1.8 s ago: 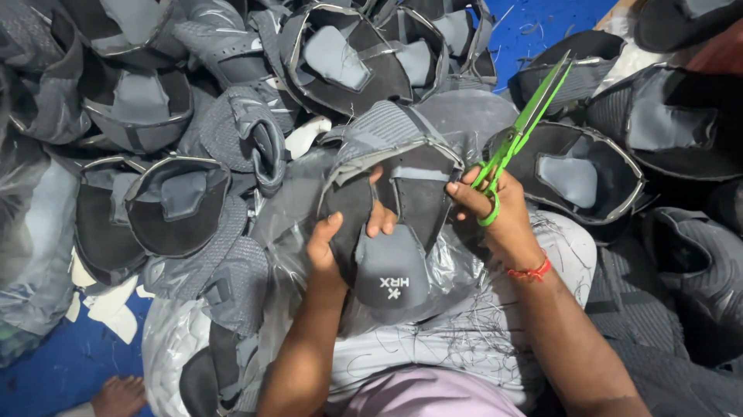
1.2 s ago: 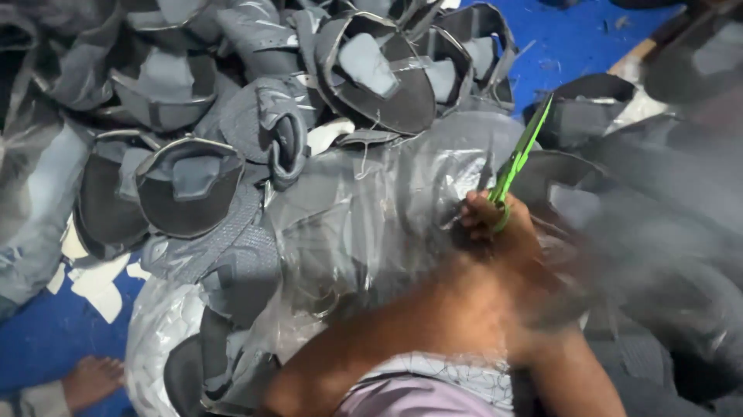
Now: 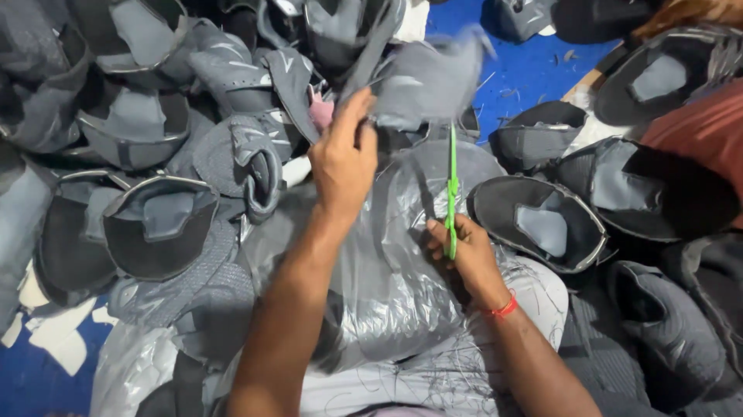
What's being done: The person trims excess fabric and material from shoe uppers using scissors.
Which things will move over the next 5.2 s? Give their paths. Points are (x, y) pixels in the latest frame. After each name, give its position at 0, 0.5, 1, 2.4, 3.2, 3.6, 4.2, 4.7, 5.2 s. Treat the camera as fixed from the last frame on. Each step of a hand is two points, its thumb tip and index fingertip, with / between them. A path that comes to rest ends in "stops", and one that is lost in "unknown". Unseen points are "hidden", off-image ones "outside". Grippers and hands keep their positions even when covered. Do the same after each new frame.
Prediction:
green scissors: (453, 191) (434, 209) (442, 151) (497, 230) (535, 177) (484, 190) (478, 197) (539, 191) (511, 207)
gray shoe upper: (416, 79) (397, 108) (618, 369) (72, 119) (371, 201) (385, 172) (375, 196) (461, 190) (414, 209)
gray shoe upper: hidden hidden (458, 217) (458, 217) (356, 109) (359, 130) stops
pink fabric scrap: (322, 111) (326, 119) (292, 289) (400, 216) stops
left hand: (366, 123)/(360, 89) (349, 148)/(353, 108) (461, 329)/(537, 282) (36, 187)/outside (333, 182)/(327, 176) (335, 186)/(332, 200) (364, 242)/(347, 218) (433, 259)/(445, 244) (334, 243)/(354, 225)
right hand: (432, 224)/(433, 233) (423, 238)/(425, 245) (431, 228)/(429, 234) (430, 277)/(432, 283) (485, 192)/(479, 206) (455, 233)/(455, 234) (431, 236)/(450, 229) (468, 238)/(464, 208) (448, 271)/(442, 216)

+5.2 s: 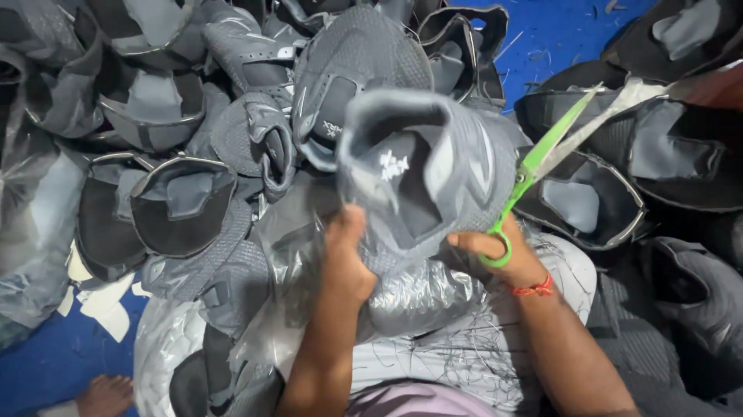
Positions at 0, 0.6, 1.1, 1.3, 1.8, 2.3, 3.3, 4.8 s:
green scissors: (526, 176) (457, 193) (419, 201) (418, 204) (415, 208) (414, 206) (406, 215) (535, 150)
gray shoe upper: (424, 180) (327, 174) (287, 156) (297, 160) (299, 163) (300, 163) (303, 159) (402, 207)
left hand: (342, 213)/(364, 197) (337, 212)/(317, 184) (287, 204)/(258, 171) (295, 203)/(282, 174) (302, 208)/(281, 173) (304, 208)/(287, 179) (320, 205)/(310, 178) (394, 289)/(390, 241)
right hand: (459, 243)/(453, 187) (439, 214)/(470, 206) (421, 231)/(452, 220) (421, 230)/(453, 220) (417, 238)/(444, 225) (417, 235)/(444, 226) (409, 247)/(443, 233) (469, 214)/(484, 195)

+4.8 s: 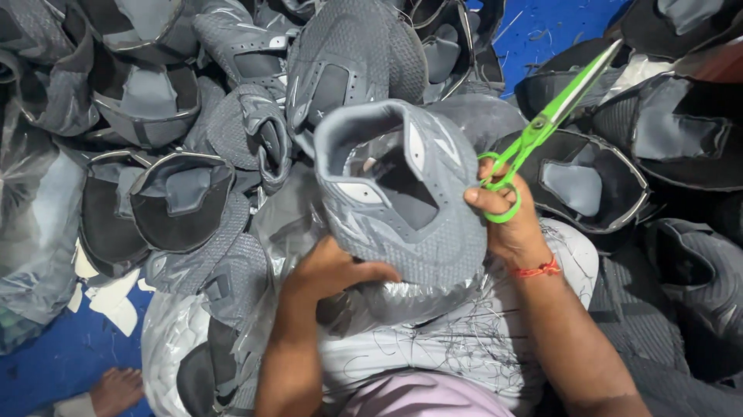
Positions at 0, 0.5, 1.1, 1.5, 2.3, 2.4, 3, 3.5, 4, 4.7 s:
green scissors: (539, 127) (575, 120) (496, 149) (503, 145) (541, 138) (534, 140) (439, 212) (412, 212) (445, 182) (514, 145)
gray shoe upper: (401, 191) (450, 179) (377, 204) (382, 235) (403, 216) (400, 215) (313, 195) (309, 187) (355, 213) (423, 155)
left hand: (393, 275)/(388, 226) (314, 203)/(314, 185) (383, 221)/(370, 172) (372, 212)/(371, 204) (432, 227)/(416, 214) (427, 224)/(412, 202) (304, 194)/(268, 168) (331, 204)/(282, 190) (272, 186)/(316, 211) (392, 216)/(393, 206)
right hand: (470, 197)/(485, 177) (507, 192)/(515, 161) (437, 212)/(449, 196) (442, 213)/(453, 196) (463, 201)/(477, 184) (460, 198)/(474, 184) (420, 255)/(429, 213) (404, 257)/(423, 232) (420, 252)/(410, 207) (445, 195)/(458, 182)

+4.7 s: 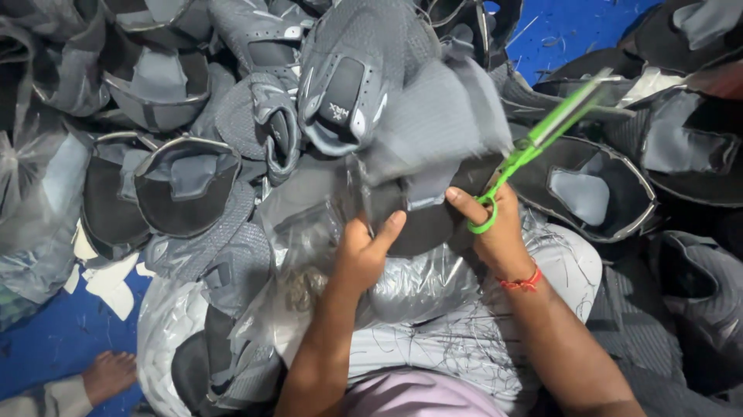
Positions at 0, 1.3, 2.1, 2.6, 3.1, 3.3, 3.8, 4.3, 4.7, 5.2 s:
green scissors: (525, 151) (401, 195) (395, 207) (392, 208) (468, 172) (504, 155) (545, 156) (526, 160) (530, 154) (507, 172)
gray shoe upper: (432, 156) (294, 121) (311, 132) (321, 133) (372, 153) (402, 160) (443, 141) (413, 191) (417, 174) (447, 165)
left hand: (398, 216)/(400, 206) (313, 195)/(311, 185) (293, 186)/(293, 171) (300, 190)/(299, 171) (331, 199)/(335, 195) (375, 199)/(352, 173) (477, 338)/(490, 313) (358, 223)/(401, 221) (406, 235)/(400, 209) (408, 232)/(396, 224)
right hand: (452, 197)/(466, 185) (405, 232)/(431, 214) (399, 243)/(432, 223) (399, 243)/(433, 227) (437, 229)/(440, 209) (443, 215)/(436, 179) (469, 199)/(480, 199) (456, 219)/(446, 194) (464, 206)/(455, 167) (437, 206)/(449, 186)

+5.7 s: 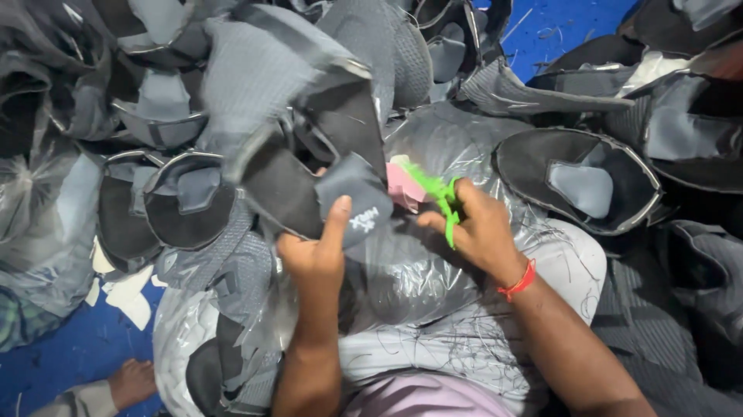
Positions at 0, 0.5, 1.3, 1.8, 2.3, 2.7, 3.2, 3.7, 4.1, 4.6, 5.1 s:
green scissors: (437, 192) (414, 194) (411, 198) (418, 186) (421, 184) (424, 185) (425, 183) (422, 183) stops
gray shoe upper: (304, 133) (251, 131) (277, 121) (334, 130) (327, 138) (312, 149) (332, 160) (333, 162) (337, 167) stops
left hand: (347, 203)/(328, 178) (314, 193)/(296, 172) (332, 197)/(314, 172) (357, 213)/(336, 184) (340, 214)/(327, 198) (314, 216)/(299, 196) (326, 227)/(316, 209) (325, 222)/(317, 204) (330, 227)/(324, 201) (324, 226)/(318, 210) (328, 228)/(323, 204)
right hand: (421, 219)/(449, 202) (408, 233)/(448, 210) (409, 232)/(441, 213) (410, 228)/(447, 210) (413, 219)/(452, 206) (419, 216)/(460, 208) (425, 208)/(462, 204) (423, 210)/(459, 204) (421, 214)/(456, 205) stops

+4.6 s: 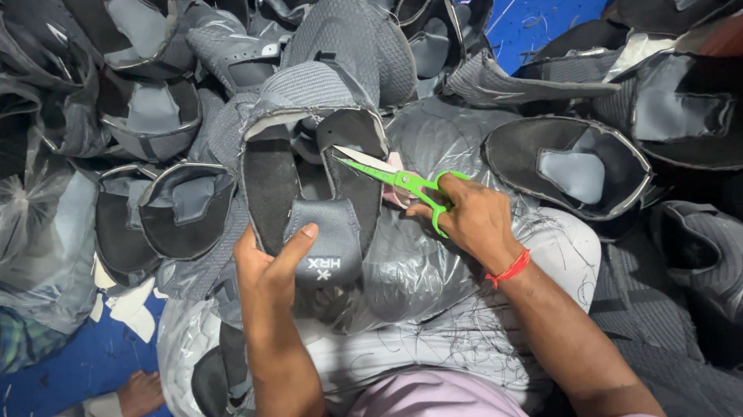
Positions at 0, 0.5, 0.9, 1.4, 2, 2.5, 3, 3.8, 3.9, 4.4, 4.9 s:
green scissors: (405, 181) (405, 181) (403, 183) (404, 182) (405, 184) (400, 185) (398, 186) (402, 183) (402, 183) (403, 185) (450, 186)
gray shoe upper: (313, 171) (316, 174) (309, 174) (314, 171) (321, 171) (309, 170) (310, 172) (314, 173) (313, 173) (319, 175) (291, 151)
left hand: (309, 229)/(304, 213) (313, 231)/(307, 207) (309, 231)/(299, 209) (312, 231)/(304, 210) (322, 235)/(315, 215) (309, 230)/(298, 207) (309, 235)/(300, 215) (311, 236)/(302, 212) (312, 237)/(301, 211) (316, 237)/(306, 213) (293, 216)/(274, 205)
right hand: (410, 211)/(441, 196) (408, 212)/(441, 199) (405, 216)/(440, 199) (406, 216)/(440, 199) (407, 216)/(439, 200) (403, 229)/(437, 202) (402, 229)/(436, 203) (404, 221)/(438, 202) (404, 221)/(437, 201) (406, 220)/(439, 203) (436, 194)/(459, 191)

